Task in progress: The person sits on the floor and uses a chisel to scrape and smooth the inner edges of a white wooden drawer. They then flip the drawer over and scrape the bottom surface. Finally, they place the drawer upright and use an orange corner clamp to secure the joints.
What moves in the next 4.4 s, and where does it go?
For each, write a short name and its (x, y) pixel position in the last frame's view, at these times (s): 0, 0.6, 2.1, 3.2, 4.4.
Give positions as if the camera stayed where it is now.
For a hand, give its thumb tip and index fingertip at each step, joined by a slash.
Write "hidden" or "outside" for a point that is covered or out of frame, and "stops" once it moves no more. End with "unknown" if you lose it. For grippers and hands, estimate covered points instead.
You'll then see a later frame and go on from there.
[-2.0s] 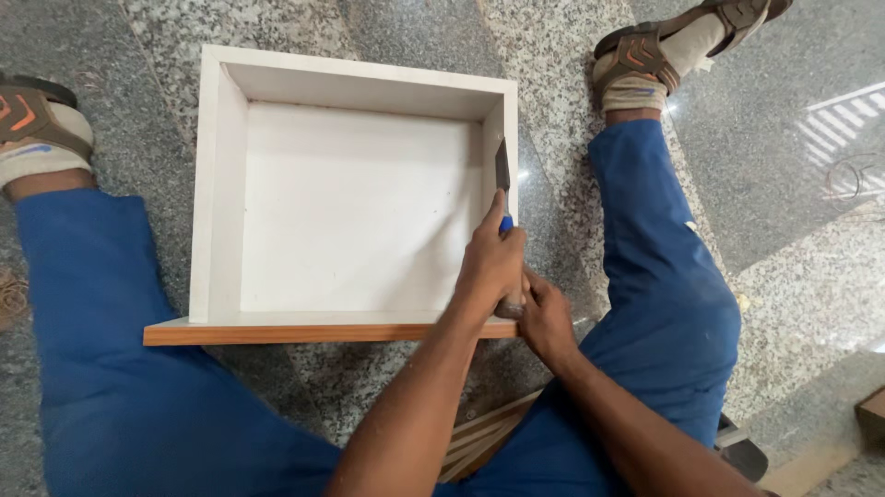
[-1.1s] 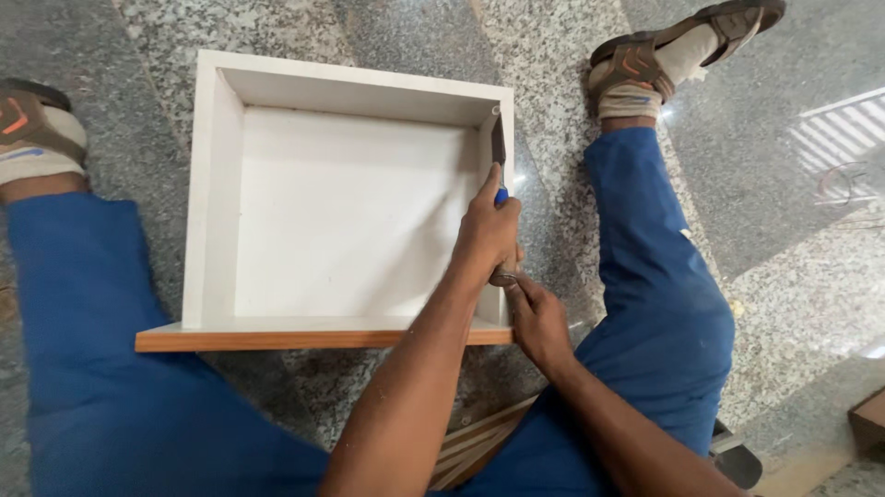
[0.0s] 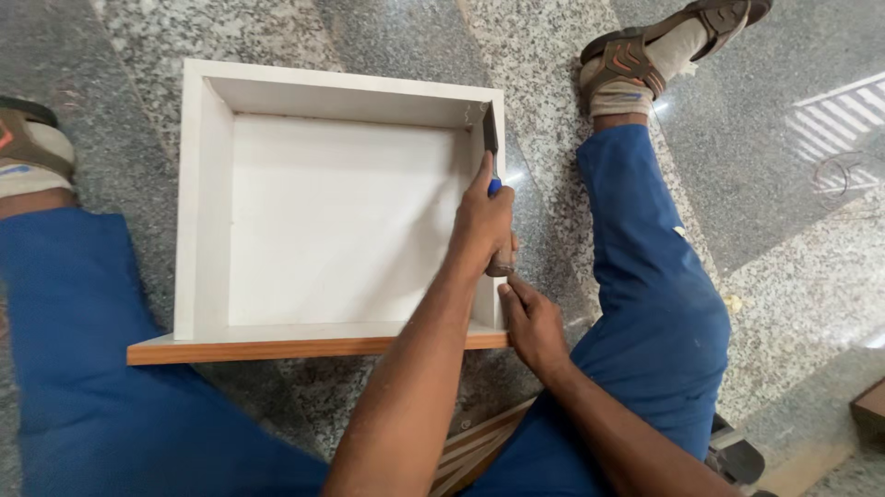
chisel with wooden handle and blue collar: (495, 188) (406, 257) (480, 192) (481, 231) (504, 235)
left hand: (506, 193)/(485, 155) (410, 260)/(399, 229) (491, 253)/(486, 244) (495, 291)/(484, 280) (504, 296)/(496, 284)
right hand: (505, 289)/(506, 273) (506, 199)/(482, 188) (454, 109)/(468, 107) (445, 157)/(459, 148) (492, 171)/(509, 156)

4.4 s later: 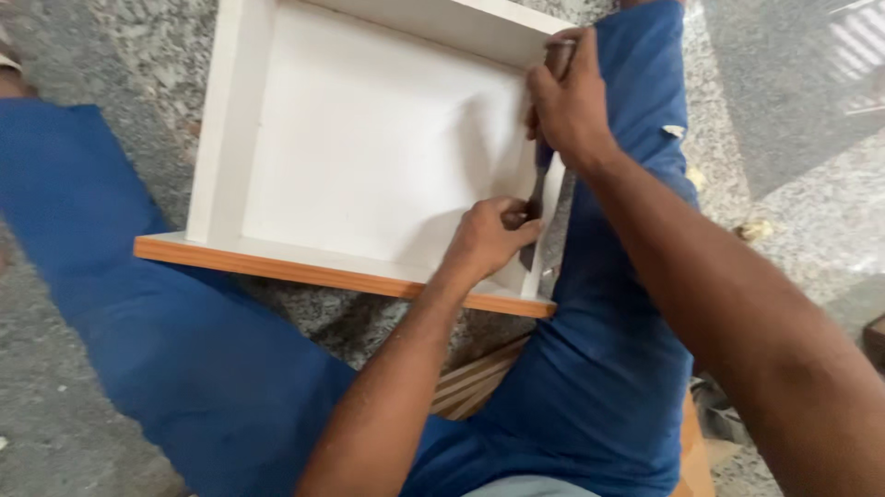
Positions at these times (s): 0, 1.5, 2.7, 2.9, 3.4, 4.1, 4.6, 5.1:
white wooden drawer with orange-edged front: (387, 135) (387, 135) (387, 135) (387, 135) (386, 118) (354, 71) (356, 56) (360, 79)
chisel with wooden handle and blue collar: (543, 156) (632, 102) (651, 107) (453, 135) (247, 265) outside outside (422, 289)
left hand: (540, 225)/(528, 212) (556, 285)/(518, 247) (532, 155)/(519, 115) (428, 102)/(438, 88) (283, 207)/(235, 227) outside outside (432, 259)/(415, 235)
right hand: (536, 78)/(557, 59) outside/(713, 5) (744, 95)/(718, 93) (585, 114)/(558, 110) outside (494, 85)/(522, 98) (485, 116)/(506, 124) (480, 226)/(513, 162)

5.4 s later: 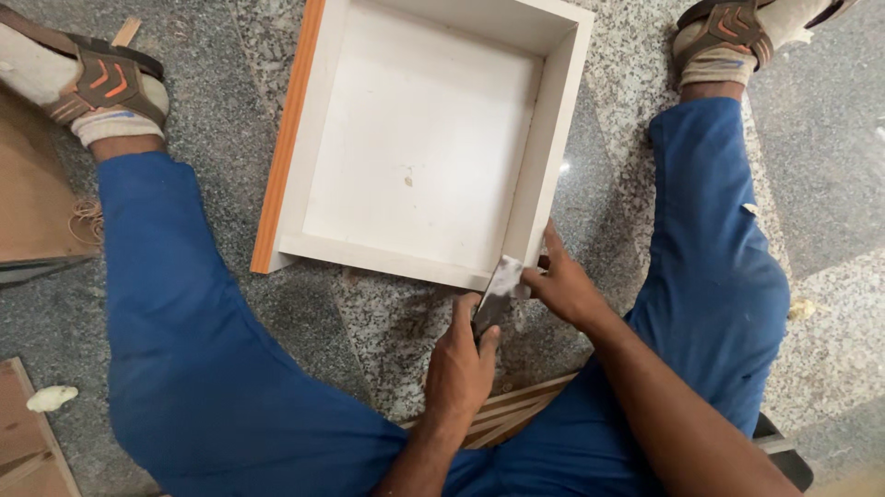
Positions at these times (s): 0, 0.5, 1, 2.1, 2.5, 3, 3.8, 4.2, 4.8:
chisel with wooden handle and blue collar: (472, 352) (497, 358) (504, 327) (514, 203) (524, 171) (534, 138) (531, 132) (479, 191) (475, 197)
left hand: (494, 331)/(475, 293) (516, 338)/(507, 291) (522, 293)/(519, 260) (533, 168)/(536, 134) (545, 132)/(545, 97) (554, 104)/(553, 73) (538, 99)/(527, 66) (493, 165)/(470, 134) (488, 166)/(463, 140)
right hand: (520, 269)/(545, 211) (548, 216)/(540, 206) (555, 217)/(524, 212) (551, 190)/(533, 177) (549, 192)/(535, 173) (549, 192)/(538, 174) (549, 180)/(556, 166) (573, 28)/(589, 45) (601, 63)/(570, 36)

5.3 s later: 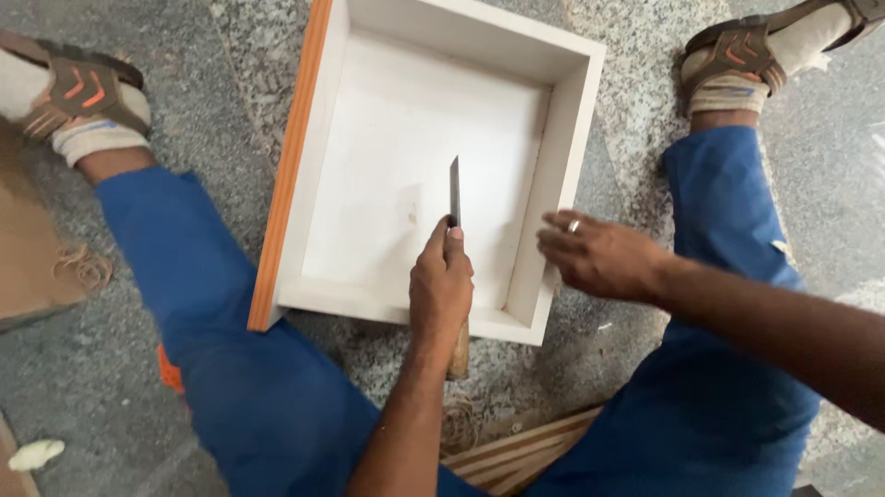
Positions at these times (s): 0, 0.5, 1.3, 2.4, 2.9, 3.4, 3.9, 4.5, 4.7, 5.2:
white wooden drawer with orange-edged front: (436, 166) (436, 166) (436, 166) (436, 166) (436, 166) (436, 166) (436, 166) (431, 196) stops
chisel with wooden handle and blue collar: (456, 265) (496, 262) (569, 123) (564, 133) (557, 144) (557, 161) (541, 190) (546, 225) stops
left hand: (459, 229)/(454, 216) (470, 233)/(468, 233) (562, 211)/(549, 188) (561, 209)/(550, 198) (554, 223)/(541, 210) (550, 242)/(535, 227) (542, 267)/(523, 254) (540, 300)/(525, 290) (540, 300)/(526, 287) (541, 307)/(520, 291)
right hand: (563, 266)/(539, 243) (556, 364)/(540, 238) (570, 32)/(571, 62) (556, 76)/(571, 73) (547, 89)/(558, 67) (549, 109)/(584, 62) (532, 143)/(581, 82) (538, 183)/(586, 126) (539, 178)/(589, 114) (540, 187)/(576, 122)

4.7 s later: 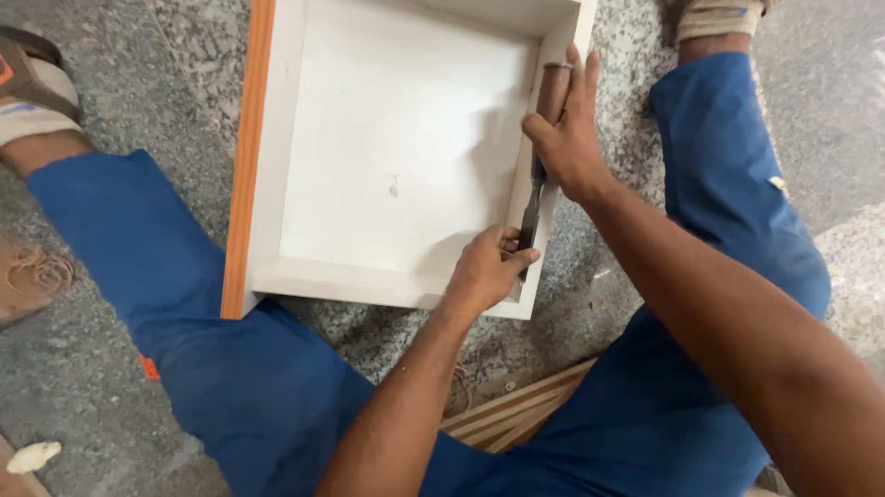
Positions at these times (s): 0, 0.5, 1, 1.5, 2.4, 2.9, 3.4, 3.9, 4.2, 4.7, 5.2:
white wooden drawer with orange-edged front: (409, 145) (413, 144) (413, 145) (412, 143) (427, 128) (427, 128) (427, 128) (427, 128) (427, 128) (418, 121) (415, 121)
chisel with wooden handle and blue collar: (539, 170) (541, 173) (547, 177) (537, 184) (543, 191) (617, 139) (664, 158) (660, 159) (663, 163) (701, 145) (619, 176)
left hand: (534, 252)/(519, 239) (536, 260)/(513, 244) (538, 264)/(516, 251) (533, 270)/(512, 260) (539, 273)/(514, 256) (527, 293)/(514, 289) (483, 215)/(476, 220) (481, 300)/(491, 278) (436, 289)/(410, 270) (543, 270)/(515, 231) (395, 272)/(363, 253)
right hand: (529, 119)/(582, 41) (530, 129)/(567, 51) (537, 138)/(582, 59) (523, 145)/(559, 72) (536, 144)/(556, 90) (682, 66)/(726, 23) (768, 104)/(798, 76) (768, 106)/(787, 86) (771, 109)/(796, 83) (821, 121)/(824, 117) (723, 116)/(728, 98)

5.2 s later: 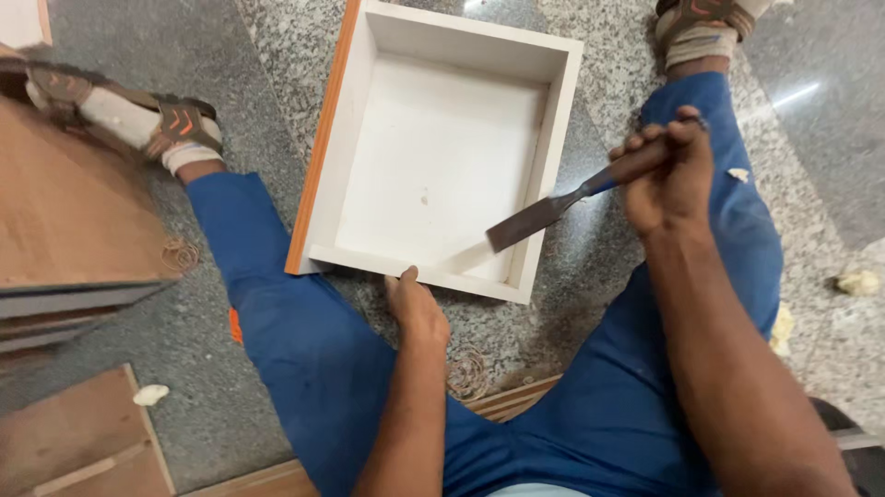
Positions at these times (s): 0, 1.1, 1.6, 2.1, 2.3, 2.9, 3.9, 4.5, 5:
white wooden drawer with orange-edged front: (440, 152) (419, 149) (421, 147) (460, 165) (479, 167) (475, 161) (478, 149) (488, 141) (487, 151)
chisel with wooden handle and blue collar: (597, 184) (358, 307) (364, 278) (325, 147) (345, 149) (372, 300) (388, 340) (364, 290) (387, 389)
left hand: (416, 269)/(395, 257) (369, 262)/(346, 279) (366, 252)/(307, 240) (340, 136)/(312, 78) (365, 142)/(335, 87) (377, 271)/(368, 261) (358, 280)/(374, 275) (349, 267)/(357, 247) (385, 345)/(380, 316)
right hand: (674, 127)/(682, 114) (443, 57)/outside (464, 46)/(489, 38) (588, 157)/(617, 164) (604, 157)/(632, 166) (383, 248)/(389, 196) (422, 283)/(384, 250) (419, 301)/(419, 217) (420, 301)/(411, 216)

